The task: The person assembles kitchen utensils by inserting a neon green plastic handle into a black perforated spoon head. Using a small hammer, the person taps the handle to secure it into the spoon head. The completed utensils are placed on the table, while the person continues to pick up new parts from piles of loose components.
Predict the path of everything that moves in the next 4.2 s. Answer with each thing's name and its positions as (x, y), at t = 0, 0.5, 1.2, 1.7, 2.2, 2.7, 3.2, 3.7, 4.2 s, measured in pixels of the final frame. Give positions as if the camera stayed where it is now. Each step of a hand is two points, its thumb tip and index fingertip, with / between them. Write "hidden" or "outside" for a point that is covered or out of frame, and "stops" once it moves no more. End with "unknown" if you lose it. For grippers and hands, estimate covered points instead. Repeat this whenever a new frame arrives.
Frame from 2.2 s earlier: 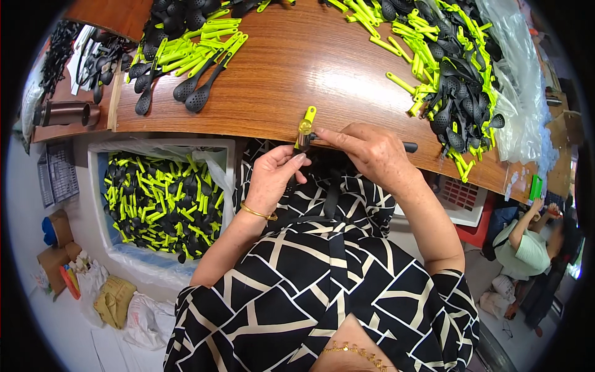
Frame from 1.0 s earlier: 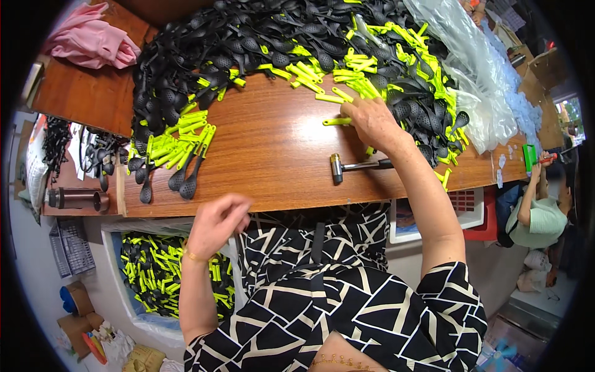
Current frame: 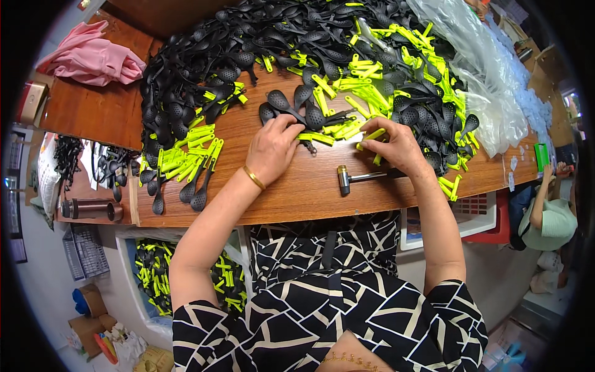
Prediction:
black perforated spoon head: hidden hidden (314, 133) (303, 166) (303, 169) (302, 172) (299, 217) (305, 253) (299, 254)
neon green handle piece: (372, 137) (354, 148) (383, 133) (322, 153) (320, 164) (319, 169) (310, 204) stops
left hand: (295, 138)/(300, 128) (339, 121)/(338, 112) (319, 138)/(327, 127) (313, 164)/(316, 150) (309, 169)/(312, 158) (306, 173)/(310, 164) (300, 214)/(307, 207) (308, 227)/(315, 227) (303, 227)/(310, 227)
right hand: (364, 142)/(368, 139) (356, 152)/(356, 146) (356, 131)/(356, 123) (331, 152)/(330, 145) (331, 163)/(328, 155) (330, 168)/(326, 159) (321, 203)/(310, 197) (353, 151)/(351, 145) (338, 165)/(335, 160)

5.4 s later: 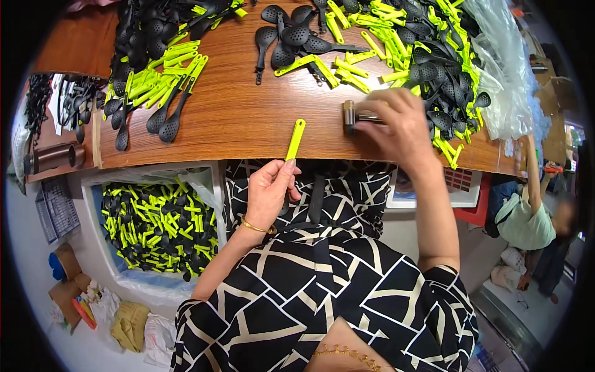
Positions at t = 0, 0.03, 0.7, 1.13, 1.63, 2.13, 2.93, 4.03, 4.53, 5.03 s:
small hammer: (363, 117) (367, 119) (326, 146) (322, 139) (341, 133) (369, 116) stops
black perforated spoon head: (284, 197) (285, 197) (286, 202) (289, 187) (278, 189) (227, 191) hidden hidden hidden hidden
neon green handle piece: (296, 139) (297, 140) (302, 137) (297, 140) (278, 133) (231, 167) hidden hidden hidden hidden
black perforated spoon head: (264, 42) (264, 42) (264, 42) (264, 42) (264, 42) (264, 42) (265, 41) (271, 123) (269, 127) (273, 173)
neon green handle piece: hidden hidden hidden hidden hidden hidden (333, 79) (303, 113) (301, 117) (283, 156)
left hand: (292, 161)/(299, 171) (292, 161)/(300, 172) (296, 165)/(306, 166) (290, 166)/(294, 162) (288, 160)/(295, 161) (232, 183)/(241, 184) (252, 54)/(270, 46) (286, 122)/(285, 113) (282, 126)/(279, 118) (270, 168)/(279, 167)
right hand: (359, 126)/(360, 111) (374, 124)/(376, 108) (346, 151)/(329, 136) (347, 144)/(330, 125) (360, 139)/(349, 124) (355, 86)/(351, 78) (339, 79)/(326, 75) (314, 113)/(314, 103) (311, 119)/(310, 108) (298, 146)/(283, 142)

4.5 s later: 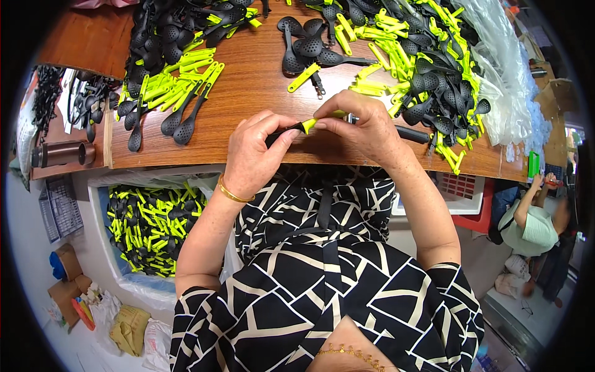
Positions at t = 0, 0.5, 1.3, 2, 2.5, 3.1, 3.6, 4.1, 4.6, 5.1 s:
small hammer: (403, 132) (403, 132) (403, 132) (403, 132) (403, 132) (403, 132) (319, 155) (322, 150) (315, 148) (365, 130)
black perforated spoon head: (281, 134) (284, 178) (287, 204) (285, 203) (288, 206) (288, 205) (291, 207) (287, 203) (294, 189) (257, 192)
neon green handle piece: (311, 125) (293, 161) (297, 146) (297, 146) hidden hidden hidden hidden hidden hidden
neon green handle piece: hidden hidden hidden (376, 56) (298, 158) (302, 146) (302, 140) (306, 143) (304, 139) (268, 167)
left hand: (293, 133)/(290, 125) (281, 174)/(289, 172) (292, 173)/(298, 174) (294, 174)/(299, 175) (298, 172)/(303, 173) (295, 165)/(304, 174) (298, 171)/(305, 172) (292, 170)/(304, 169) (301, 173)/(299, 168) (262, 186)/(267, 185)
right hand: (320, 126)/(319, 116) (308, 152)/(293, 148) (367, 90)/(364, 89) (371, 75)/(368, 68) (310, 156)/(308, 148) (342, 135)/(345, 116) (348, 158)/(332, 144) (343, 156)/(331, 143) (349, 152)/(329, 141) (381, 133)/(375, 122)

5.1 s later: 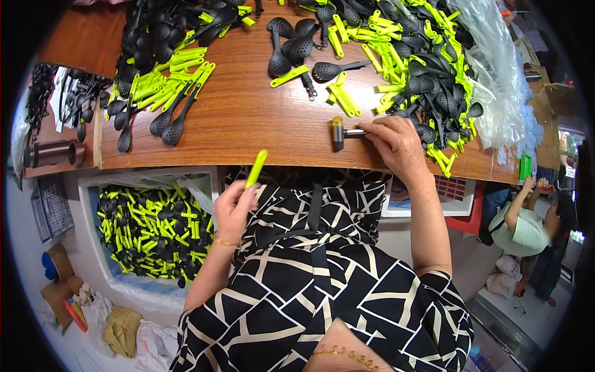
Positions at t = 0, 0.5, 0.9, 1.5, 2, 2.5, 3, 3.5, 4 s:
small hammer: (355, 133) (367, 127) stops
black perforated spoon head: (305, 78) (305, 78) (298, 84) (287, 92) (285, 113) (281, 109) (284, 109) (284, 109) (288, 114)
black perforated spoon head: (327, 71) (329, 72) (303, 49) stops
left hand: (251, 187)/(256, 186) (200, 190)/(201, 189) (311, 110)/(317, 80) (292, 94)/(292, 85) (287, 120)/(289, 103) (282, 116)/(284, 102) (282, 116)/(284, 108) (284, 116)/(285, 107) (290, 120)/(290, 110)
right hand: (372, 136)/(366, 125) (351, 72)/(348, 64) (318, 106)/(311, 97) (341, 43)/(344, 39) (347, 58)/(351, 50) (357, 52)/(356, 46) (361, 84)/(358, 79) (355, 96)/(354, 86) (354, 91)/(352, 87)

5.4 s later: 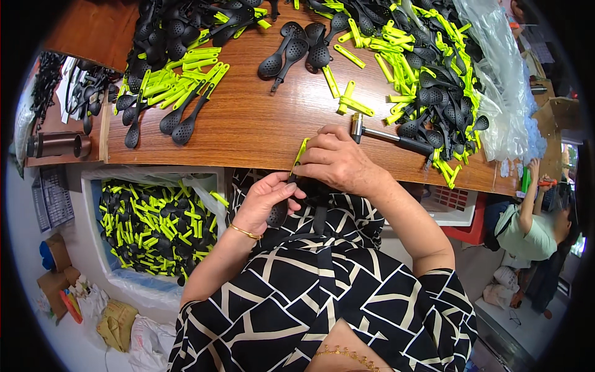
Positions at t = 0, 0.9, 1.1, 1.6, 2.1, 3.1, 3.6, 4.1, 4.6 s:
small hammer: (379, 135) (379, 135) (379, 135) (379, 135) (379, 135) (357, 156) (319, 162) (334, 153) (320, 161)
black perforated spoon head: (278, 210) (285, 210) (284, 209) (294, 208) (292, 209) (296, 213) (294, 212) (295, 202) (292, 202)
neon green handle piece: (350, 56) (350, 56) (350, 54) (358, 65) (306, 152) (306, 152) (304, 152) (301, 151) (297, 151)
left hand: (291, 183)/(296, 176) (297, 179)/(302, 177) (296, 179)/(301, 176) (304, 179)/(308, 175) (301, 178)/(306, 174) (304, 175)/(310, 177) (301, 178)/(308, 177) (302, 178)/(304, 172) (300, 176)/(304, 172)
right hand: (312, 175)/(300, 169) (364, 95)/(363, 88) (363, 58)/(362, 47) (358, 71)/(354, 46) (310, 152)/(311, 133) (364, 157)/(362, 143) (343, 165)/(323, 150) (342, 159)/(332, 139) (337, 163)/(321, 146)

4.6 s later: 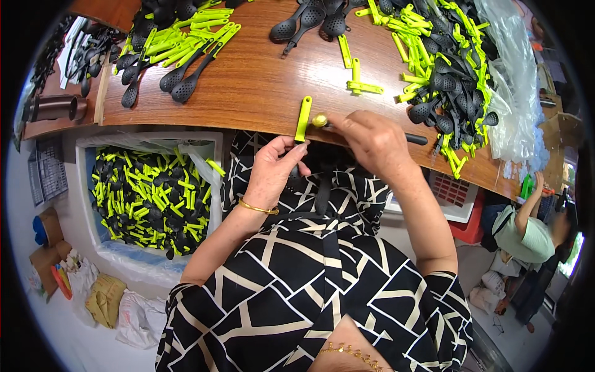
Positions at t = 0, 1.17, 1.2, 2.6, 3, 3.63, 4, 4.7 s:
small hammer: (331, 125) (411, 122) stops
black perforated spoon head: (311, 18) (311, 18) (311, 18) (317, 2) (325, 73) (323, 98) (325, 99) (299, 181)
neon green handle piece: (216, 168) (220, 164) (219, 163) (323, 114) (380, 83) (348, 97) (346, 97) (318, 121)
left hand: (305, 146)/(308, 143) (216, 166)/(213, 160) (217, 166)/(213, 160) (310, 18)/(320, 14) (328, 81)/(338, 67) (322, 102)/(331, 89) (321, 107)/(328, 93) (310, 147)/(318, 153)
right hand: (345, 135)/(330, 114) (359, 121)/(358, 113) (358, 121)/(358, 113) (334, 122)/(327, 108) (375, 91)/(377, 78) (361, 102)/(359, 94) (352, 105)/(354, 91) (342, 123)/(336, 115)

